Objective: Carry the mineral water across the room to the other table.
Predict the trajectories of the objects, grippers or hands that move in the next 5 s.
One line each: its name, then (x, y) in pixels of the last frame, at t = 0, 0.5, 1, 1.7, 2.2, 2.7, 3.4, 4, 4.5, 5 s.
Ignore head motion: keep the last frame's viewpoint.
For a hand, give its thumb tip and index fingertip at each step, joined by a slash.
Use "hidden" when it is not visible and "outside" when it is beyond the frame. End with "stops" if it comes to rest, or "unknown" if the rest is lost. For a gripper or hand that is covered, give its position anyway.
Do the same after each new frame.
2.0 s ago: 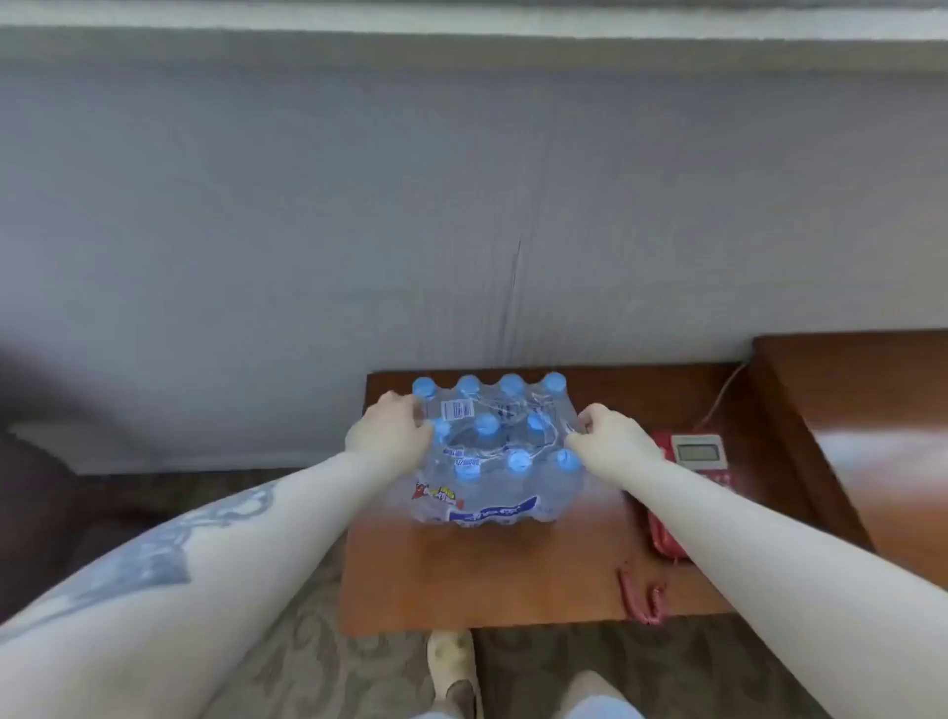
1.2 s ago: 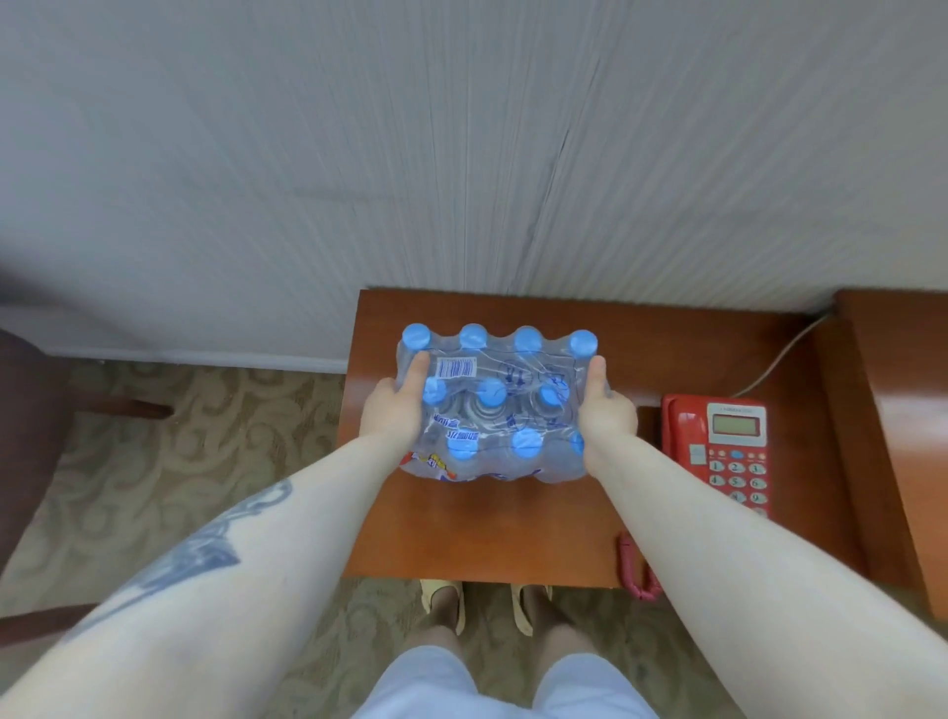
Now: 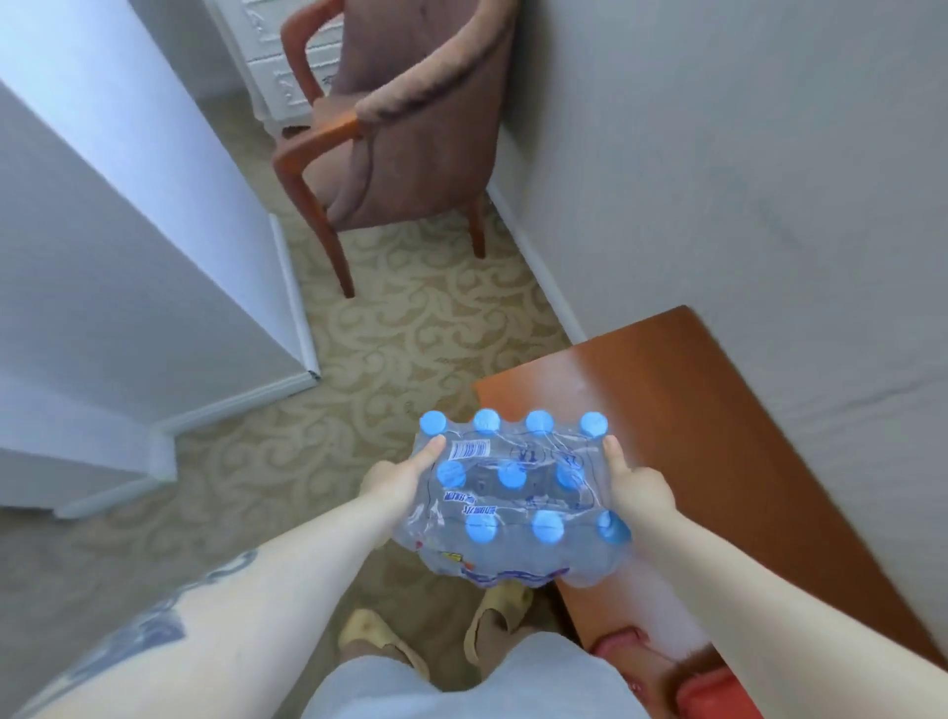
shrink-wrapped pack of water bottles: (512, 500) (199, 715) outside outside outside outside outside outside outside outside
left hand: (444, 436)/(421, 474) outside outside outside outside outside unknown
right hand: (607, 438)/(613, 487) (246, 565)/(292, 595) outside outside outside outside outside outside outside outside

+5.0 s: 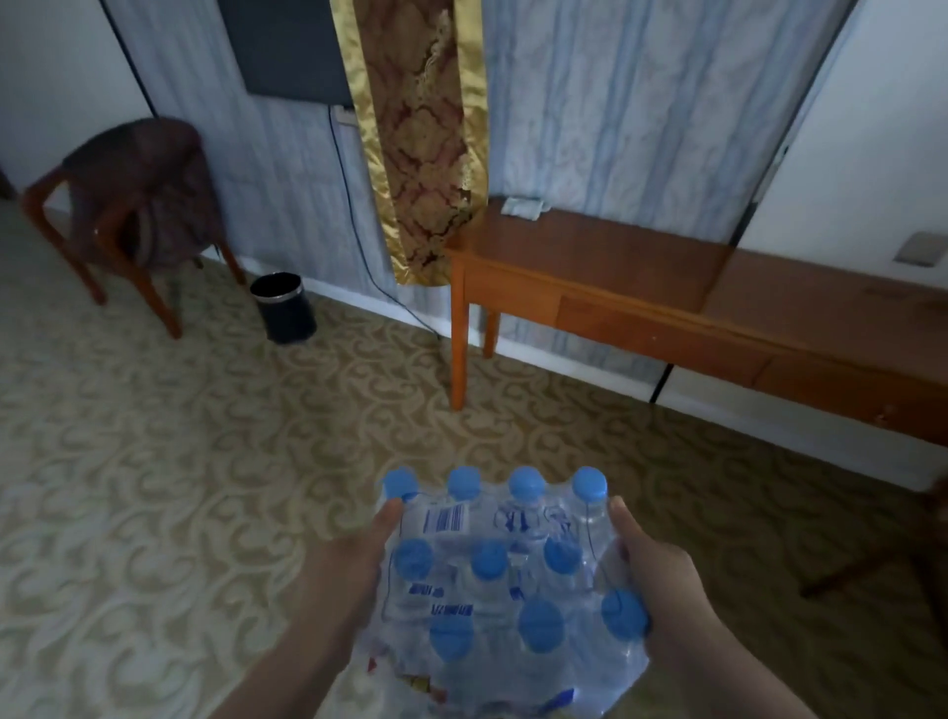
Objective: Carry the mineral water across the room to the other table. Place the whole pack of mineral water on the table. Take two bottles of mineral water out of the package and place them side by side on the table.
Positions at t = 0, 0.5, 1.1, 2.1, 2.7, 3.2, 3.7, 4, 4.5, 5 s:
shrink-wrapped pack of water bottles: (504, 593) (510, 386) (529, 261) (538, 223) (536, 211) (535, 225) (533, 223) (533, 227) (532, 214) (536, 207)
water bottle with blue cap: hidden hidden hidden hidden hidden hidden (550, 172) (547, 135) (583, 85) (583, 97)
water bottle with blue cap: hidden hidden hidden hidden hidden hidden (532, 171) (532, 171) (532, 165) (538, 132)
left hand: (393, 494)/(387, 580) (448, 291)/(452, 320) (489, 169)/(492, 206) (512, 139)/(512, 173) (542, 151)/(543, 148) (545, 172)/(537, 160) (531, 173)/(544, 164) (540, 173)/(538, 172) (546, 163)/(530, 162) (552, 116)/(536, 121)
right hand: (602, 499)/(605, 555) (573, 308)/(569, 329) (578, 188)/(576, 210) (582, 162)/(574, 188) (550, 157)/(546, 161) (555, 177)/(564, 174) (542, 167)/(550, 165) (539, 127)/(554, 126) (589, 49)/(603, 63) (586, 71)/(599, 77)

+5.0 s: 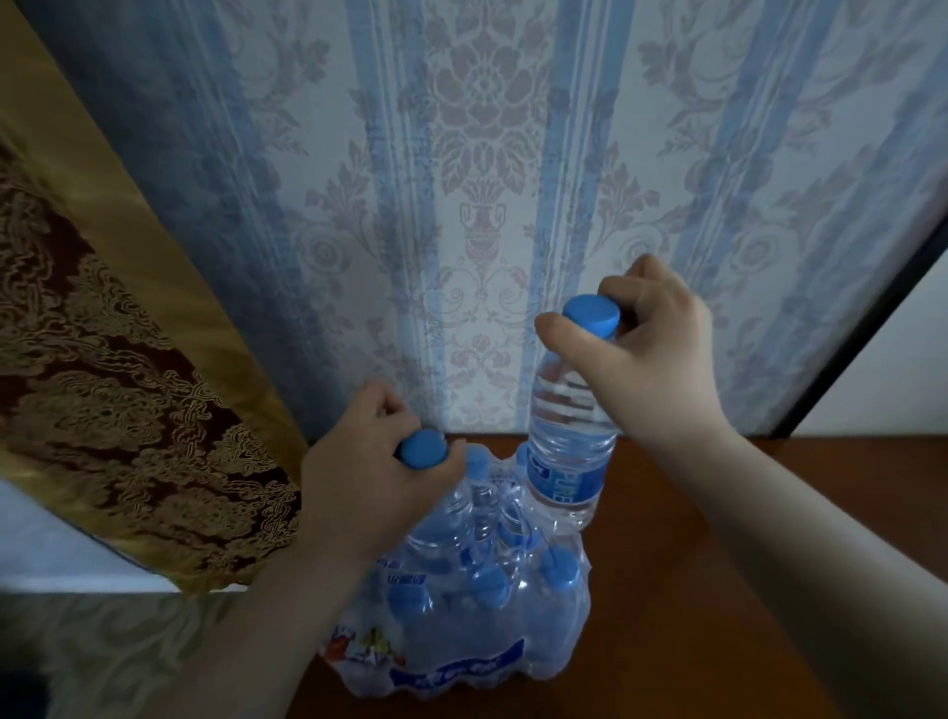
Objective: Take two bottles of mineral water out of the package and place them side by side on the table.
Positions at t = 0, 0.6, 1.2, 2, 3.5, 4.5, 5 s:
water bottle with blue cap: (575, 418) (628, 394) (838, 413) (788, 394) (748, 396) (755, 396) (756, 397)
water bottle with blue cap: (437, 519) (489, 343) (757, 402) (739, 397) (714, 394) stops
left hand: (463, 445)/(413, 466) (542, 207)/(478, 253) (776, 313)/(724, 341) (759, 351)/(719, 359) (741, 389)/(695, 368) (740, 380)/(695, 363) (717, 381)/(693, 358)
right hand: (548, 319)/(612, 351) (634, 280)/(689, 316) (817, 341)/(857, 363) (767, 350)/(814, 361) (738, 386)/(754, 367) (747, 381)/(762, 364) (751, 381)/(764, 360)

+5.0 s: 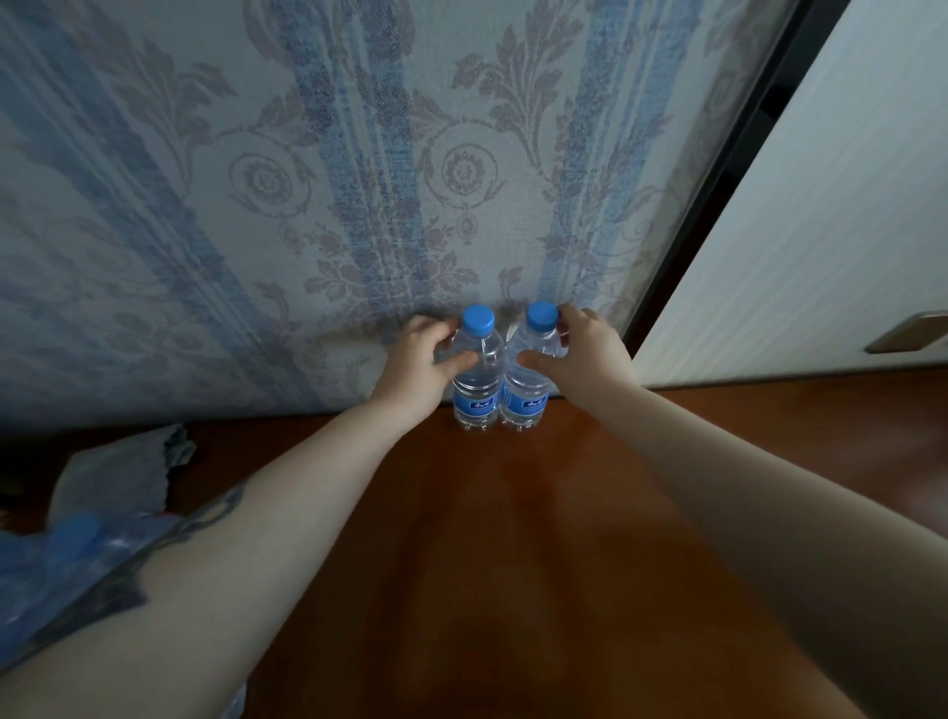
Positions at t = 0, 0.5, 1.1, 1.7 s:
left hand: (475, 354)/(459, 319) (484, 355)/(461, 325) (494, 355)/(463, 326) (487, 371)/(449, 324)

